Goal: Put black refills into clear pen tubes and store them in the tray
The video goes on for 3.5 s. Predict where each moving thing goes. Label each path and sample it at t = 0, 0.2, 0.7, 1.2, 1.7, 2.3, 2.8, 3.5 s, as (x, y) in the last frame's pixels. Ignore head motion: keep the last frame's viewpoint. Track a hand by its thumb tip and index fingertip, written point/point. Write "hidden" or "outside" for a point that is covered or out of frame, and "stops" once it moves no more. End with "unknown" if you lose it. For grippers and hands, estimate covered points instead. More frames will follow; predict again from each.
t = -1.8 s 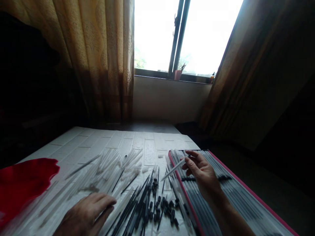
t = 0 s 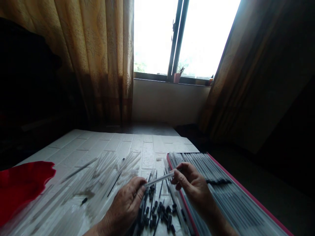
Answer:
clear pen tube with black refill: (160, 179) (158, 183) (155, 191) (165, 183) (242, 186) (233, 192) hidden hidden
left hand: (144, 186)/(148, 189) (143, 185)/(145, 190) (145, 191)/(146, 198) (150, 195)/(153, 191) (142, 190)/(146, 184) (142, 192)/(146, 187) (139, 188)/(142, 182) (119, 181)/(123, 179)
right hand: (174, 170)/(176, 170) (173, 181)/(169, 183) (168, 190)/(164, 196) (180, 172)/(179, 174) (246, 171)/(244, 166) (251, 198)/(244, 192) (248, 225)/(237, 218) (227, 213)/(220, 209)

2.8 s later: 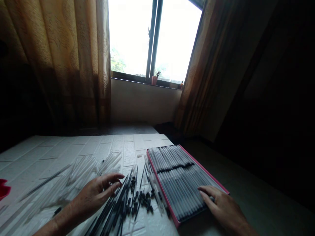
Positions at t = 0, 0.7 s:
left hand: (120, 183)/(123, 179) (99, 181)/(104, 180)
right hand: (202, 191)/(197, 189) (189, 186)/(185, 185)

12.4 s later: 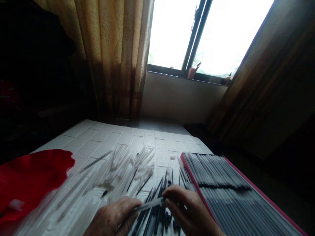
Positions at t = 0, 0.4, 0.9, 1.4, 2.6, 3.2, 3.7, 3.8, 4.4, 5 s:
clear pen tube with black refill: (148, 205) (146, 205) (179, 201) (212, 198) (184, 183) (189, 176) (179, 175) (175, 177) (168, 177) (164, 183)
small clear pen cap: hidden hidden hidden hidden hidden (154, 173) (150, 184) (148, 185) stops
left hand: (137, 215)/(144, 214) (136, 213)/(145, 207) unknown
right hand: (167, 202)/(164, 202) (160, 202)/(158, 198) (201, 183)/(194, 178) (223, 172)/(214, 169) (195, 163)/(190, 161) (205, 160)/(198, 159) (201, 166)/(196, 164) (198, 168)/(193, 166) (190, 171)/(185, 169) (180, 183)/(173, 179)

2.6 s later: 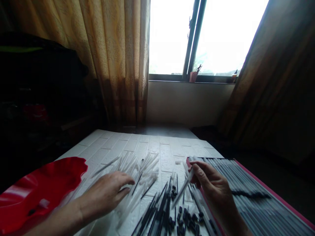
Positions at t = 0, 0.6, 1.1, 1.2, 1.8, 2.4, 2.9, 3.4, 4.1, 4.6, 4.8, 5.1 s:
clear pen tube with black refill: (184, 187) (187, 179) (178, 178) (175, 181) (168, 181) (165, 187) (162, 196) (164, 192) (250, 189) (261, 189) (256, 193) (261, 188)
small clear pen cap: hidden (157, 177) (151, 188) (150, 188) (147, 187) (148, 188) (146, 193) (149, 190) hidden hidden hidden hidden
left hand: (129, 187)/(136, 186) (157, 180)/(157, 181) (152, 185)/(149, 184) (151, 184)/(147, 184) (150, 184)/(146, 184) (151, 185)/(150, 188) (150, 190)/(149, 195) (151, 188)/(151, 191) (155, 195)/(154, 191) (154, 195)/(153, 190) stops
right hand: (193, 166)/(190, 165) (202, 163)/(198, 162) (198, 169)/(195, 168) (195, 171)/(192, 169) (187, 174)/(184, 172) (179, 186)/(174, 183) (178, 203)/(182, 216) (178, 196)/(178, 203) (259, 171)/(257, 165) (258, 191)/(250, 185) (255, 195)/(247, 190) (263, 189)/(253, 181)

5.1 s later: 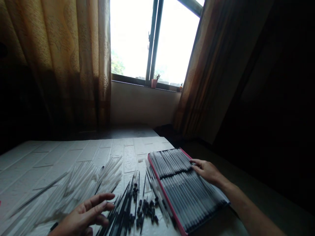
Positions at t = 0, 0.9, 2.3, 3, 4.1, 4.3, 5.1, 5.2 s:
clear pen tube with black refill: (192, 165) (202, 182) hidden hidden hidden hidden hidden hidden
thin black refill: hidden hidden hidden hidden (110, 194) (110, 197) (109, 207) (109, 209)
left hand: (110, 200)/(112, 197) (111, 201)/(112, 198) (108, 200)/(110, 195) (94, 183)/(98, 178) (100, 209)/(102, 210) (95, 207)/(99, 211) unknown
right hand: (193, 165)/(188, 162) (213, 188)/(212, 188) (197, 188)/(192, 187) (181, 178)/(178, 181) (137, 180)/(135, 184) (139, 179)/(137, 184) (141, 187)/(137, 189) (140, 188)/(136, 190)

